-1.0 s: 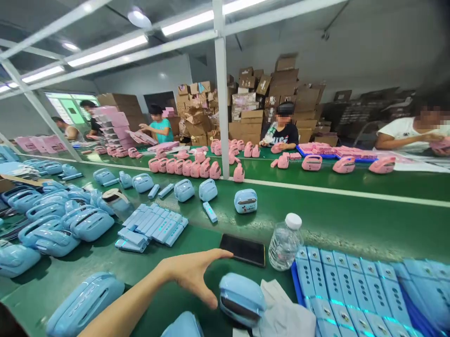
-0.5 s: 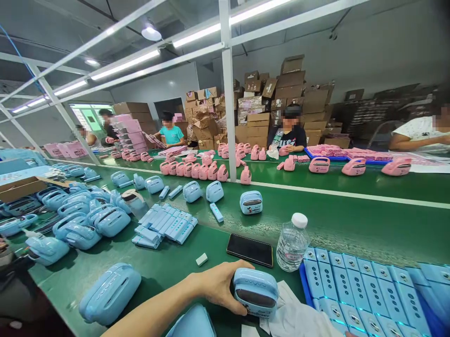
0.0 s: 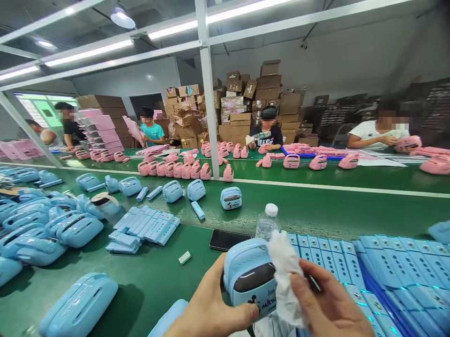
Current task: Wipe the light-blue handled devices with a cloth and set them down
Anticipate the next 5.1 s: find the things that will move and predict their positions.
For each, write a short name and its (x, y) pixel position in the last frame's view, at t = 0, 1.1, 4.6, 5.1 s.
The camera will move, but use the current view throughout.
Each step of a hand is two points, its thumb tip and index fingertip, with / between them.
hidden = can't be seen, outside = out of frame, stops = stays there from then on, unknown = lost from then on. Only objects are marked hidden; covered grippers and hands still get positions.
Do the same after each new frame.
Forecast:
light-blue handled speaker: (250, 278) hidden hidden (285, 191)
white wiping cloth: (285, 276) (269, 291) hidden (300, 210)
right hand: (289, 278)/(291, 262) (295, 316)/(287, 301) unknown

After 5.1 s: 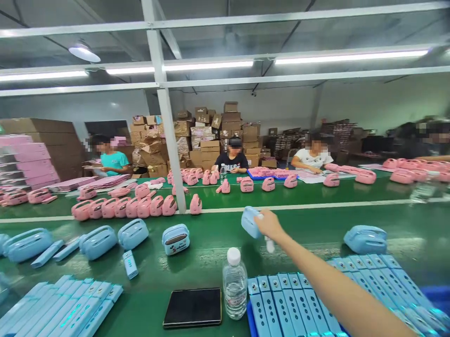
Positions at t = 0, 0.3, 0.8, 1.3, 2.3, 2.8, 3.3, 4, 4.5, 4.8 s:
light-blue handled speaker: (252, 222) (255, 227) (249, 229) (249, 229) (249, 229) (249, 229) (249, 229) (246, 225) outside outside
white wiping cloth: (269, 242) (269, 241) outside outside hidden hidden (286, 279) (258, 220) (303, 284) outside
light-blue stick microphone: hidden hidden outside outside (248, 335) (223, 322) (195, 246) (204, 238) stops
right hand: (253, 215)/(257, 216) (256, 223)/(260, 223) (397, 321)/(368, 321) outside unknown

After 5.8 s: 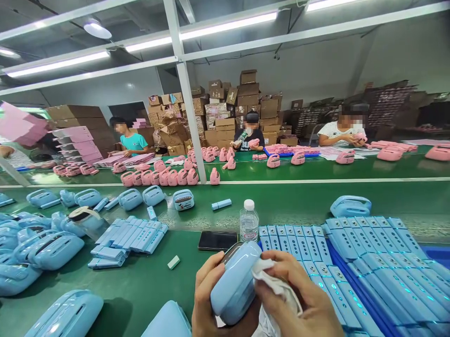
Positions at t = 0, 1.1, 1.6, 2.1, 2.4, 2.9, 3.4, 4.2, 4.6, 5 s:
light-blue handled speaker: (236, 282) (226, 283) (226, 296) (204, 302) (132, 285) (132, 294) (128, 295) stops
white wiping cloth: hidden (287, 276) (263, 291) (235, 289) (224, 288) (224, 288) (224, 288) (224, 288) (224, 288) hidden
small pale-green eraser: (174, 262) (174, 262) (174, 262) (174, 262) (174, 262) (172, 266) (136, 286) stops
left hand: (248, 284)/(223, 269) (237, 286)/(212, 272) (234, 301)/(213, 291) (205, 307)/(183, 295) (139, 296)/(118, 277) (144, 310)/(124, 287) (149, 303)/(124, 292) stops

